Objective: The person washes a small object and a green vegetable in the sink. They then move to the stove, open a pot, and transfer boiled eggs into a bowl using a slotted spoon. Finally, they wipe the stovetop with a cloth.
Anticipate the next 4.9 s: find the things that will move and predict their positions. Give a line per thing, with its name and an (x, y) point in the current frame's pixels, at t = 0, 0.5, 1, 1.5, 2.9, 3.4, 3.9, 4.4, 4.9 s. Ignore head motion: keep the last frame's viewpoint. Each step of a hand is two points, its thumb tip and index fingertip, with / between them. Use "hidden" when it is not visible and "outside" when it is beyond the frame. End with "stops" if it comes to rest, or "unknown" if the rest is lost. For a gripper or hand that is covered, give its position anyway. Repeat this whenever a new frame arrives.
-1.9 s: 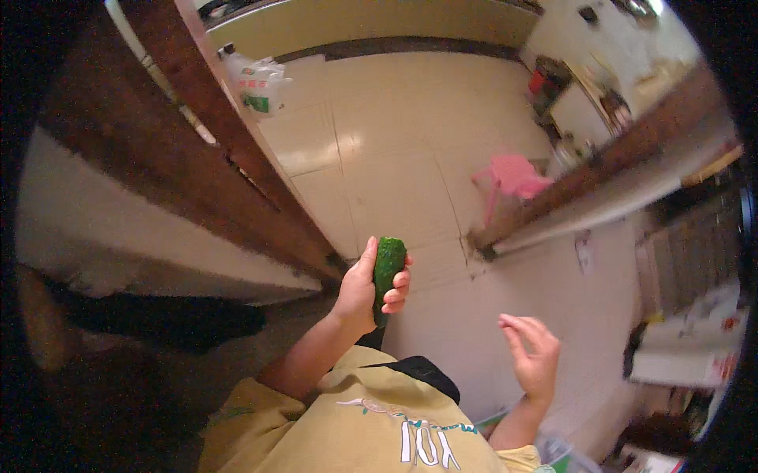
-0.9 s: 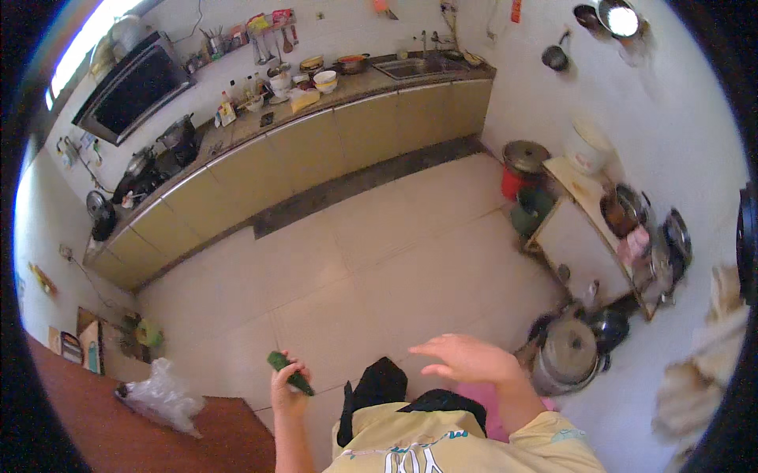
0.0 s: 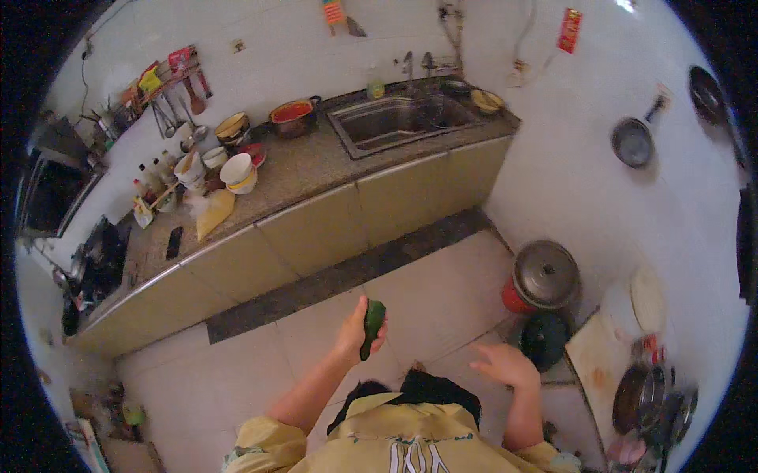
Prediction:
green cucumber piece: (372, 325) (353, 231) (417, 115) (414, 106) (414, 104) (412, 105) (414, 106) (409, 98) (413, 109)
left hand: (360, 297)/(383, 318) (338, 217)/(358, 225) (406, 106)/(415, 109) (401, 100)/(410, 102) (404, 97)/(407, 98) (415, 98)/(420, 104) (403, 99)/(408, 103) (409, 100)/(405, 104) (414, 107)/(414, 111)
right hand: (473, 367)/(476, 348) (441, 219)/(434, 211) (446, 119)/(443, 114) (423, 112)/(416, 104) (419, 105)/(422, 107) (419, 105)/(419, 114) (418, 100)/(418, 109) (413, 92)/(412, 94) (404, 97)/(407, 102)

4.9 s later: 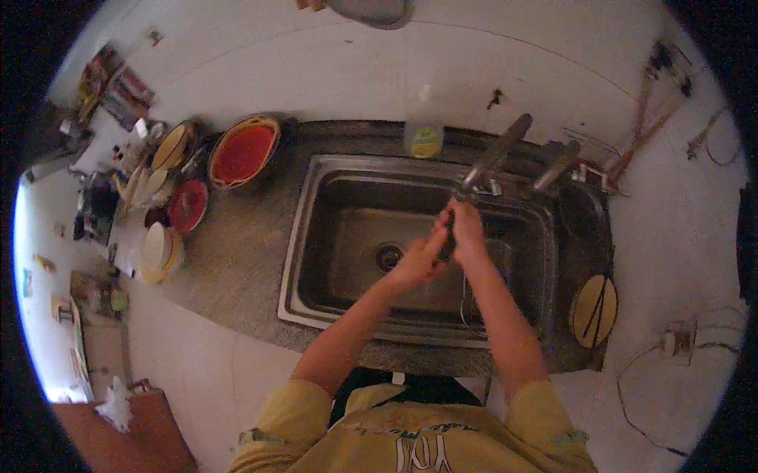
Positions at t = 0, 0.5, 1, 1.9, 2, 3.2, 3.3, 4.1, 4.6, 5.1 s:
green cucumber piece: (448, 240) (454, 235) (451, 219) (447, 220) (446, 220) (450, 211) (460, 223) (467, 229) (451, 217) (455, 221)
left hand: (446, 244)/(449, 240) (459, 242)/(451, 250) (457, 229)/(451, 235) (453, 229)/(439, 220) (455, 228)/(442, 221) (457, 214)/(450, 197) (467, 225)/(460, 205) (462, 223)/(467, 213) (452, 206)/(447, 206) (443, 200)/(438, 206)
right hand: (452, 197)/(450, 210) (464, 203)/(462, 206) (464, 208)/(461, 195) (451, 195)/(452, 196) (449, 193)/(451, 193) (456, 235)/(462, 217) (455, 243)/(469, 216) (487, 224)/(459, 242) (459, 238)/(467, 227) (482, 208)/(468, 219)

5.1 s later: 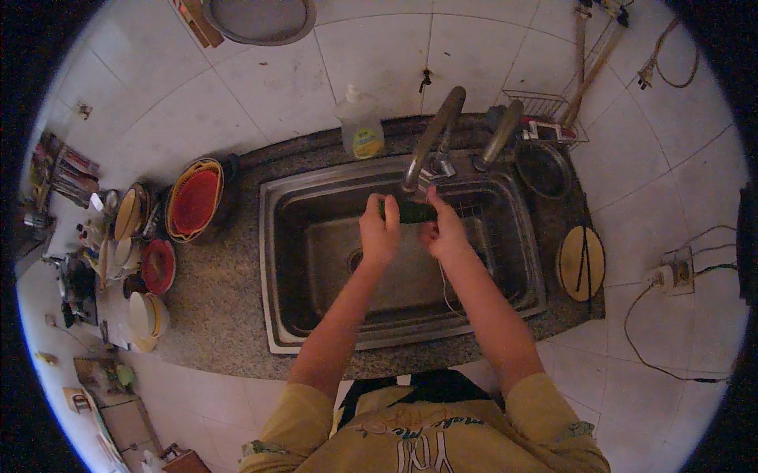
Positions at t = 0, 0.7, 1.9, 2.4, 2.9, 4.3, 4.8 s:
green cucumber piece: (410, 212) (401, 208) (401, 200) (400, 195) (398, 197) (408, 199) (410, 202)
left hand: (391, 195)/(389, 202) (375, 198)/(388, 218) (377, 177)/(379, 191) (410, 203)/(386, 169) (401, 204)/(381, 170) (398, 214)/(391, 213) (402, 221)/(406, 224)
right hand: (433, 190)/(422, 205) (421, 210)/(417, 199) (419, 220)/(414, 197) (429, 204)/(430, 204) (428, 214)/(421, 205) (413, 179)/(411, 180) (424, 176)/(409, 181)

